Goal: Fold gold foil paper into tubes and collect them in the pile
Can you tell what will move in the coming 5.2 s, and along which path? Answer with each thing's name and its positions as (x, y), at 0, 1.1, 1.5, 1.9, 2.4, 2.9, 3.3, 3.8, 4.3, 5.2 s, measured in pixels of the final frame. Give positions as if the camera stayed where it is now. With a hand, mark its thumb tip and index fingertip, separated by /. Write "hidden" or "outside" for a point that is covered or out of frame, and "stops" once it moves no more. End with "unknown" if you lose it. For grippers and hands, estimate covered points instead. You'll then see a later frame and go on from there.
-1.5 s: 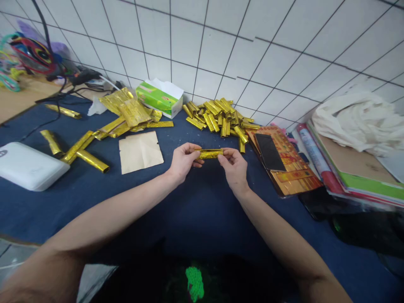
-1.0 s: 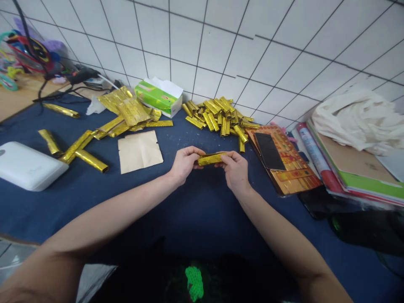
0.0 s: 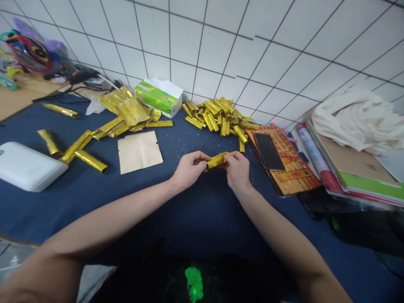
gold foil paper tube: (217, 160) (215, 162) (211, 160) (213, 158) (213, 156) (208, 159) (209, 160) (210, 157) (209, 162) (207, 162)
left hand: (206, 164)/(212, 162) (208, 163)/(210, 161) (203, 158)/(207, 157) (211, 163)/(210, 159) (212, 160)/(209, 156) (209, 157)/(206, 155) (209, 155)/(205, 154) (206, 153)/(204, 154) (203, 159)/(203, 159) (206, 160)/(202, 157)
right hand: (225, 155)/(228, 158) (223, 156)/(226, 155) (219, 155)/(219, 155) (226, 149)/(218, 153) (226, 149)/(219, 154) (216, 158)/(214, 157) (213, 161)/(212, 157) (217, 160)/(215, 156) (216, 162)/(210, 157) (214, 164)/(206, 161)

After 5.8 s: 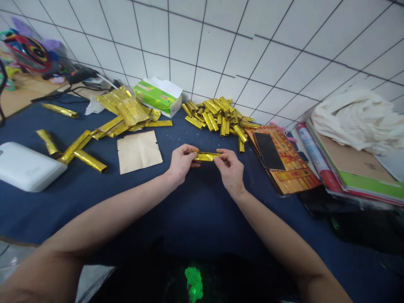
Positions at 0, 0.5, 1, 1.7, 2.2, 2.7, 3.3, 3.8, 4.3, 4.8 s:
gold foil paper tube: (206, 157) (208, 160) (211, 160) (211, 162) (214, 163) stops
left hand: (198, 154)/(198, 151) (198, 159)/(200, 157) (199, 161)/(203, 157) (202, 164)/(205, 159) (206, 169)/(215, 159) (205, 168)/(221, 157) (208, 168)/(220, 159) (206, 166)/(216, 159) (204, 166)/(216, 160) (214, 166)/(215, 159)
right hand: (216, 158)/(218, 160) (219, 156)/(220, 158) (222, 156)/(225, 158) (222, 157)/(224, 159) (223, 157)/(227, 159) (225, 155)/(227, 157) (224, 153)/(226, 156) (224, 153)/(226, 155) (221, 155)/(225, 151) (221, 155)/(226, 153)

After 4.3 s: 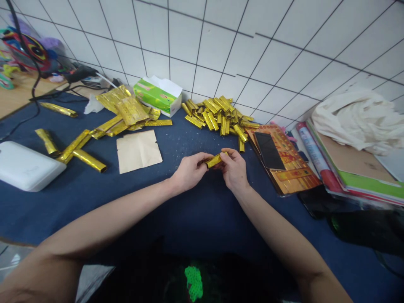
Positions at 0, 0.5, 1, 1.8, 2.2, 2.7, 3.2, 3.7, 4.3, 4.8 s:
left hand: (204, 166)/(216, 159) (214, 166)/(215, 159) (207, 156)/(207, 154) (206, 151)/(202, 152) (208, 153)/(204, 154) (207, 154)/(203, 153) (203, 152)/(203, 153) (201, 155)/(202, 156) (202, 158)/(204, 159) (202, 160)/(203, 160)
right hand: (221, 154)/(225, 151) (221, 154)/(226, 152) (220, 156)/(220, 155) (217, 160)/(217, 156) (218, 159)/(217, 156) (219, 159)/(217, 155) (215, 161)/(213, 156) (216, 162)/(212, 157) (211, 165)/(206, 159) (215, 163)/(213, 164)

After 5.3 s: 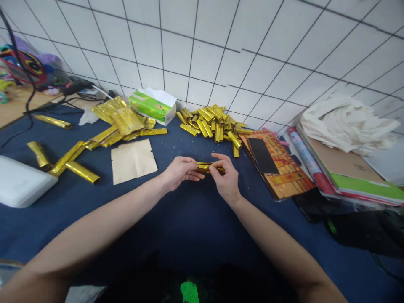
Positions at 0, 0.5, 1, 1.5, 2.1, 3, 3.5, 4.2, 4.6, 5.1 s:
gold foil paper tube: (207, 167) (207, 167) (208, 166) (208, 166) (207, 166) (203, 160) (207, 160) (211, 163) (212, 165) (210, 168)
left hand: (200, 166)/(199, 167) (203, 167)/(201, 172) (203, 165)/(198, 168) (202, 165)/(199, 167) (203, 165)/(200, 168) (193, 158)/(191, 159) (197, 161)/(196, 162) (201, 170)/(203, 170) (202, 163)/(199, 162) (202, 171)/(209, 164)
right hand: (213, 167)/(212, 169) (212, 167)/(212, 170) (210, 169)/(213, 164) (211, 168)/(208, 162) (210, 167)/(207, 163) (212, 164)/(214, 165) (218, 160)/(220, 164) (218, 159)/(224, 156) (217, 159)/(220, 154) (213, 161)/(214, 163)

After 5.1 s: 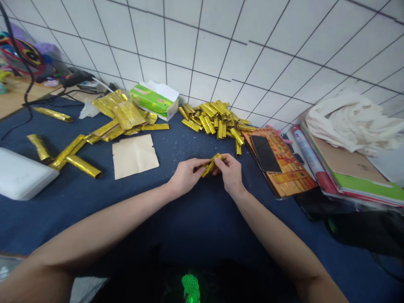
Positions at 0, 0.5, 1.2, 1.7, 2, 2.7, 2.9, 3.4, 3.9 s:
gold foil paper tube: (211, 165) (211, 163) (211, 164) (212, 163) (212, 161) (212, 160) (213, 161) (209, 162) (199, 158)
left hand: (204, 168)/(211, 161) (203, 166)/(212, 162) (203, 167)/(213, 164) (205, 170)/(213, 161) (206, 169)/(211, 161) (205, 164)/(210, 159) (205, 163)/(210, 158) (200, 163)/(204, 160) (193, 155)/(195, 152)
right hand: (216, 158)/(216, 160) (216, 160)/(216, 162) (217, 160)/(222, 158) (219, 156)/(221, 157) (220, 155)/(221, 158) (219, 156)/(220, 158) (220, 155)/(221, 159) (218, 159)/(216, 158) (206, 157)/(205, 154)

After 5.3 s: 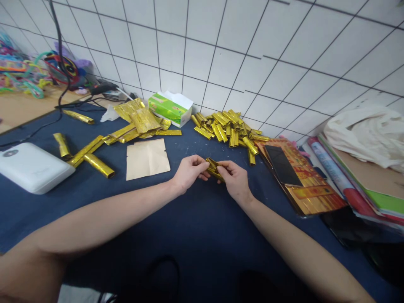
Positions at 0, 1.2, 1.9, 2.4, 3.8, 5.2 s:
gold foil paper tube: (214, 168) (211, 169) (213, 163) (210, 160) (207, 155) (214, 168)
left hand: (211, 163)/(207, 166) (212, 166)/(215, 165) (209, 157)/(207, 157) (204, 162)/(203, 162) (202, 161)/(201, 158) (207, 162)/(210, 159)
right hand: (218, 168)/(215, 166) (218, 168)/(219, 170) (222, 165)/(221, 163) (217, 168)/(218, 165) (228, 160)/(229, 157) (219, 166)/(221, 162)

